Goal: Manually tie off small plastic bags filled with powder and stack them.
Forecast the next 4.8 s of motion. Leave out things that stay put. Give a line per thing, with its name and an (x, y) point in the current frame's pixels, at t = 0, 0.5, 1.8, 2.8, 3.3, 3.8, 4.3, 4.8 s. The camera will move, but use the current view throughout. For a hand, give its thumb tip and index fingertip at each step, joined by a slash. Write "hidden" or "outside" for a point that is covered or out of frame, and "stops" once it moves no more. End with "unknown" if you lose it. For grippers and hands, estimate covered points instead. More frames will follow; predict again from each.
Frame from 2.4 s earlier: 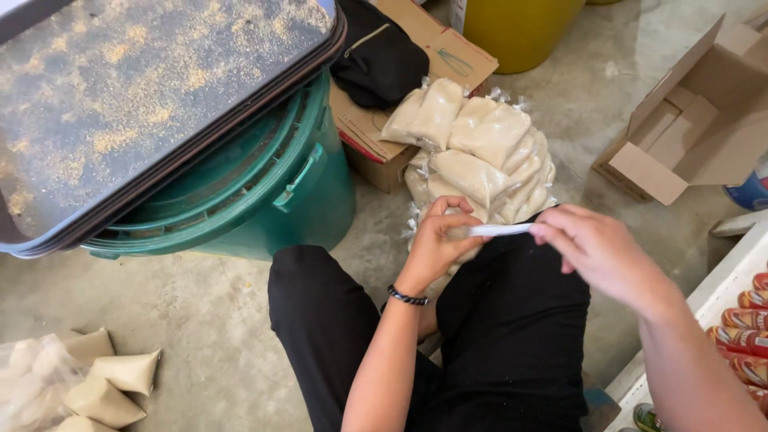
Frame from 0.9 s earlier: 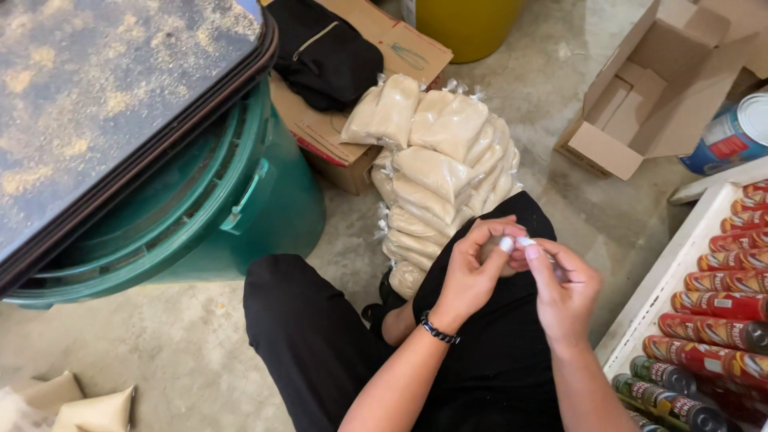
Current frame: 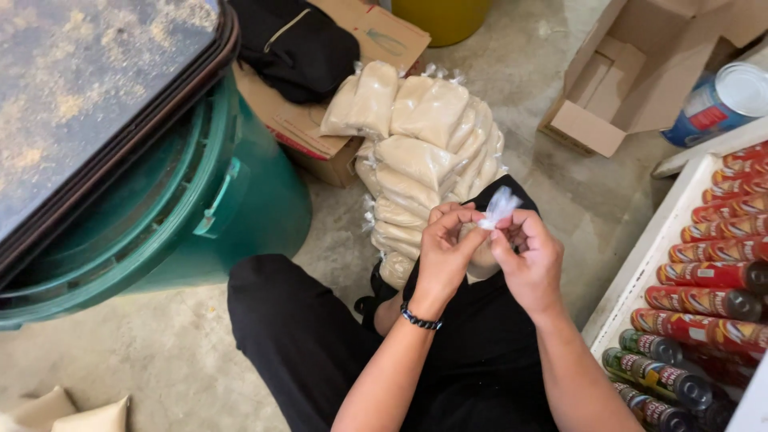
knotted plastic bag of beige powder: (482, 254) (487, 250) (483, 265) (428, 199) (426, 215) (402, 223) (369, 245) (335, 246)
left hand: (486, 231)/(482, 219) (492, 231)/(493, 228) (478, 228)/(482, 222) (418, 209)/(412, 215) (428, 213)/(412, 208) (391, 206)/(391, 202) (357, 215)/(358, 212) (338, 239)/(324, 251)
right hand: (494, 231)/(503, 224) (510, 230)/(503, 217) (493, 217)/(492, 204) (443, 206)/(432, 208) (438, 211)/(432, 202) (413, 208)/(412, 192) (370, 215)/(372, 216) (348, 248)/(350, 254)

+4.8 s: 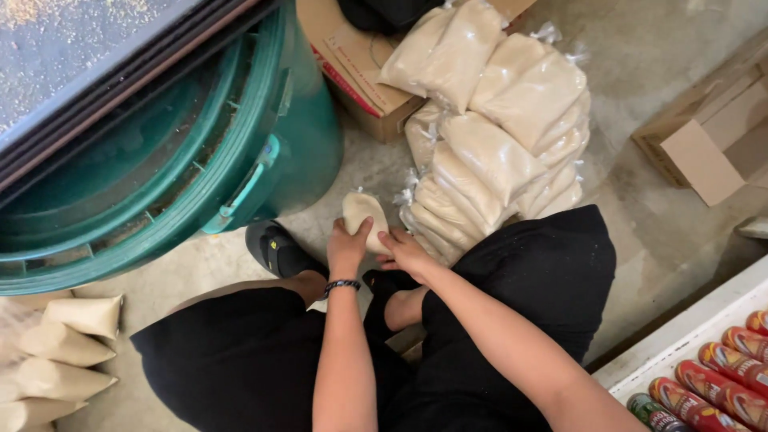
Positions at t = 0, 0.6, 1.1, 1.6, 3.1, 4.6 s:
knotted plastic bag of beige powder: (365, 220) (452, 118) (495, 57) stops
left hand: (371, 218)/(352, 222) (451, 163)/(429, 119) (445, 210)/(428, 170) (202, 324)/(187, 314) (412, 243)/(408, 232) (196, 359)/(168, 333)
right hand: (380, 232)/(379, 234) (466, 182)/(488, 147) (532, 152)/(534, 137) (599, 204)/(570, 211) (417, 274)/(421, 268) (432, 342)/(426, 296)

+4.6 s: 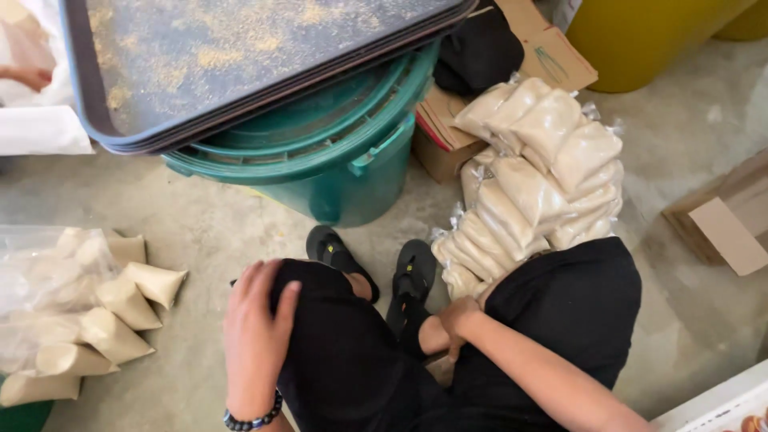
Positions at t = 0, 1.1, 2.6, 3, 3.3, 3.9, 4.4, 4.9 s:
untied plastic bag of beige powder: (114, 336) (114, 336) (114, 336) (114, 336) (93, 343) (255, 279) (387, 240) (398, 216)
untied plastic bag of beige powder: (128, 304) (128, 304) (128, 304) (128, 304) (119, 324) (312, 278) (402, 236) hidden
left hand: (293, 283)/(274, 261) (344, 314)/(337, 305) (56, 321)/(44, 325) (58, 336)/(51, 350) (53, 350)/(49, 351) (216, 289)/(219, 290) (358, 240)/(361, 241) (376, 223)/(381, 221)
right hand: (451, 361)/(448, 321) (450, 170)/(456, 172) (108, 265)/(110, 245) (81, 302)/(85, 302) (93, 321)/(100, 322) (289, 276)/(291, 274) (394, 237)/(396, 234) (414, 194)/(415, 183)

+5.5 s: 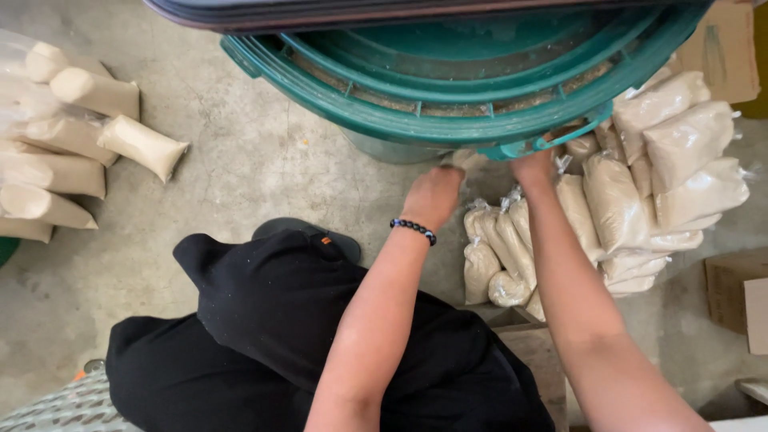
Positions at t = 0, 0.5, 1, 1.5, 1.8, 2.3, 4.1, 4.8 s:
untied plastic bag of beige powder: (466, 162) (491, 167) (482, 178) (491, 171) (469, 159) (461, 154) stops
untied plastic bag of beige powder: hidden hidden hidden hidden (509, 160) (501, 142) stops
untied plastic bag of beige powder: (46, 205) (46, 205) (46, 205) (46, 205) (46, 205) hidden (74, 218) (185, 225)
untied plastic bag of beige powder: (58, 174) (58, 174) (58, 174) (58, 174) (58, 174) hidden hidden (41, 254)
left hand: (452, 183)/(461, 182) (470, 177)/(478, 171) (468, 167)/(466, 172) (493, 174)/(499, 166) (464, 187)/(469, 180) (443, 190)/(439, 185) outside (25, 229)/(38, 227)
right hand: (514, 136)/(532, 127) (548, 131)/(551, 124) (554, 144)/(569, 119) (501, 171)/(498, 163) (522, 146)/(527, 135) (518, 136)/(526, 126) unknown

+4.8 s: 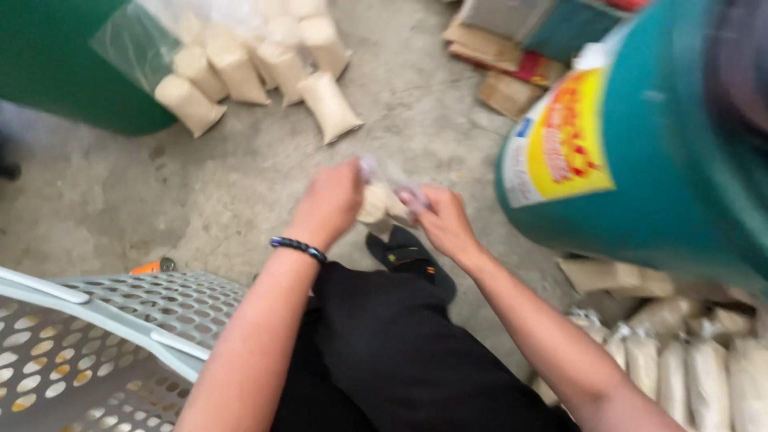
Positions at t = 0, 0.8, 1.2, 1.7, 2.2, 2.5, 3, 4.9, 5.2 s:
untied plastic bag of beige powder: (373, 204) (566, 315) (619, 308) (623, 290) (617, 285) (586, 286) stops
untied plastic bag of beige powder: (400, 209) (614, 345) (670, 341) (676, 312) (673, 307) (661, 294) (640, 270) stops
untied plastic bag of beige powder: (329, 107) (329, 107) (329, 107) (329, 107) (329, 107) (329, 107) (329, 107) (367, 126) (357, 128)
left hand: (357, 172)/(358, 173) (608, 290)/(603, 290) (650, 298)/(653, 293) (670, 274)/(671, 269) (661, 285)/(673, 261) (659, 283)/(682, 257) (612, 244)/(611, 200) (328, 102)/(328, 96) (330, 100)/(329, 100)
right hand: (404, 195)/(407, 208) (609, 333)/(602, 328) (668, 327)/(656, 326) (688, 295)/(677, 291) (687, 288)/(704, 275) (702, 294)/(747, 281) (594, 280)/(593, 266) unknown

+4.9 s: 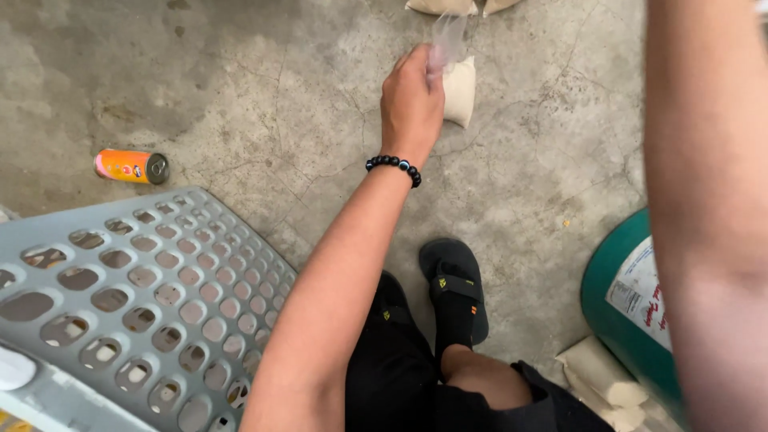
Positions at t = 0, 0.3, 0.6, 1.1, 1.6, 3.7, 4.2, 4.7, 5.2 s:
untied plastic bag of beige powder: (455, 91) (444, 93) (463, 87) (605, 338) (624, 365) hidden hidden hidden hidden
untied plastic bag of beige powder: hidden hidden (517, 127) (587, 351) (654, 394) hidden hidden hidden hidden
untied plastic bag of beige powder: outside outside outside outside outside outside outside outside (479, 182)
untied plastic bag of beige powder: hidden hidden hidden outside outside outside outside (503, 96) (582, 277)
left hand: (433, 68)/(433, 55) (440, 71)/(437, 67) (518, 112)/(519, 105) (669, 379)/(662, 371) (660, 371)/(649, 365) outside unknown

